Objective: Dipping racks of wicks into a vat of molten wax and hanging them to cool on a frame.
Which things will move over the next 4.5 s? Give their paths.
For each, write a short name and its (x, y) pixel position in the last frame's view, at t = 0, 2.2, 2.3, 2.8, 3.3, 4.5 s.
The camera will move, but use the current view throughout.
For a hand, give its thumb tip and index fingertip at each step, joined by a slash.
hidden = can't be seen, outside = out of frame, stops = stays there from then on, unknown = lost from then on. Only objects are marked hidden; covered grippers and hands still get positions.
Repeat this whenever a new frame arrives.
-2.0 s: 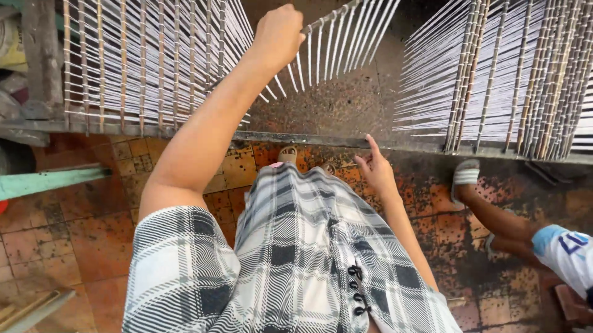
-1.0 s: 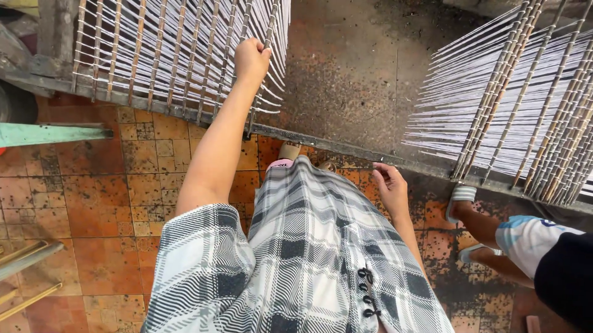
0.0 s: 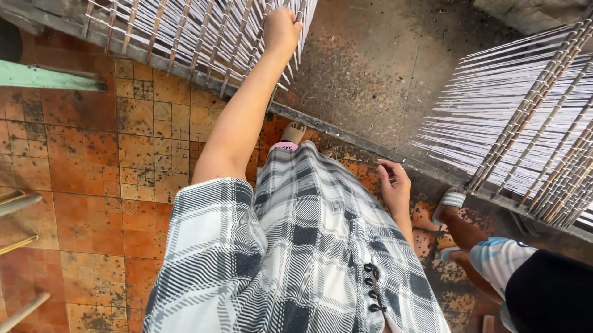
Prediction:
rod of white wax-coated wicks: (296, 20) hidden hidden hidden hidden (301, 35)
left hand: (300, 24)/(289, 31) outside outside outside outside outside
right hand: (380, 168)/(379, 162) outside outside outside outside outside

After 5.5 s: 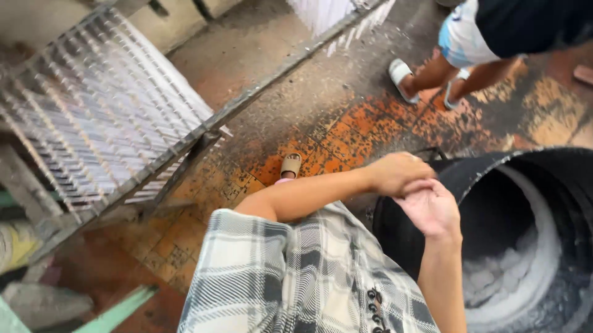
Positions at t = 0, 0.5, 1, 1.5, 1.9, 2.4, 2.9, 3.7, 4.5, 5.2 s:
left hand: (427, 180)/(434, 176) (369, 156)/(362, 153) (373, 163)/(388, 156) (298, 160)/(294, 156) (230, 163)/(234, 157) (244, 168)/(247, 165) (330, 129)/(332, 127) (395, 32)/(399, 36) outside outside
right hand: (440, 163)/(421, 153) (343, 167)/(343, 156) (287, 194)/(301, 184) (177, 202)/(168, 185) (283, 173)/(292, 157) (346, 197)/(358, 192) (369, 166)/(380, 161) (421, 70)/(440, 72) outside outside

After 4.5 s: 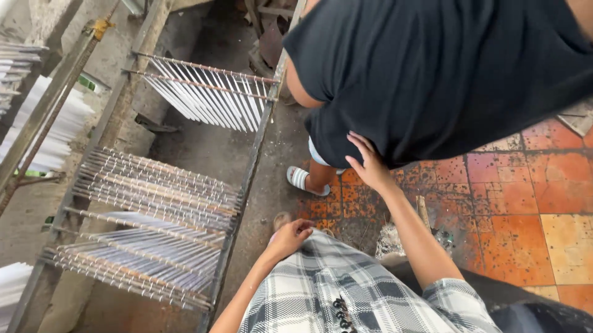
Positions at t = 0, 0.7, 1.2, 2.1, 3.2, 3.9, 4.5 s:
left hand: (310, 229)/(313, 223) (308, 142)/(311, 137) (372, 112)/(375, 108) (348, 35)/(349, 36) outside outside (413, 60)/(406, 65)
right hand: (348, 156)/(347, 136) (373, 114)/(379, 99) (368, 123)/(361, 123) outside outside outside outside

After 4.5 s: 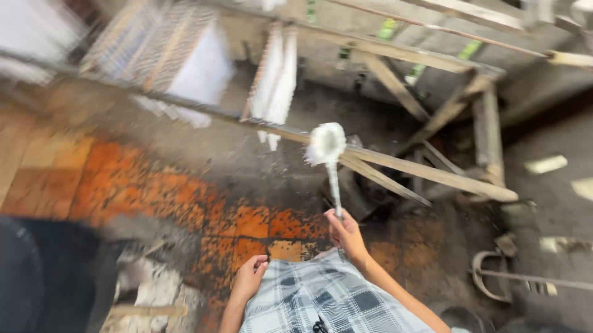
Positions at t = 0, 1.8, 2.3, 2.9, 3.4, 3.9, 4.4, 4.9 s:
wax-coated metal ladle: (332, 171) outside outside outside outside outside outside outside
lump of white wax: (313, 154) outside outside outside outside outside outside outside
left hand: (266, 265)/(267, 260) outside unknown
right hand: (331, 217)/(330, 218) outside outside outside outside outside outside outside

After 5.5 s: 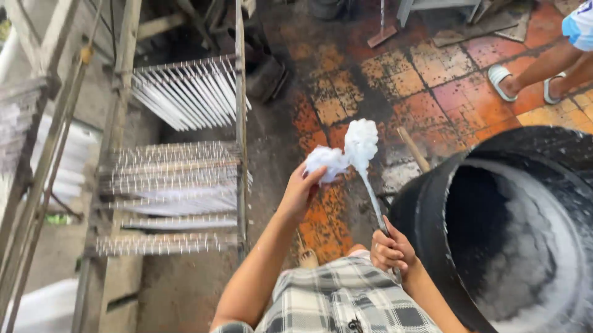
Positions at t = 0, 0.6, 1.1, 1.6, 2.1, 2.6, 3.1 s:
wax-coated metal ladle: (370, 190) (376, 45) outside (404, 23) (424, 41) (463, 97) (523, 201)
lump of white wax: (326, 163) (305, 67) (298, 16) outside hidden hidden hidden
left hand: (326, 168)/(327, 155) (299, 70)/(292, 72) (293, 18)/(294, 18) outside (407, 43)/(404, 54) (449, 101)/(440, 115) (508, 203)/(498, 217)
right hand: (385, 218)/(393, 245) (385, 63)/(388, 76) outside/(381, 7) (395, 40)/(392, 46) (390, 64)/(384, 67) unknown

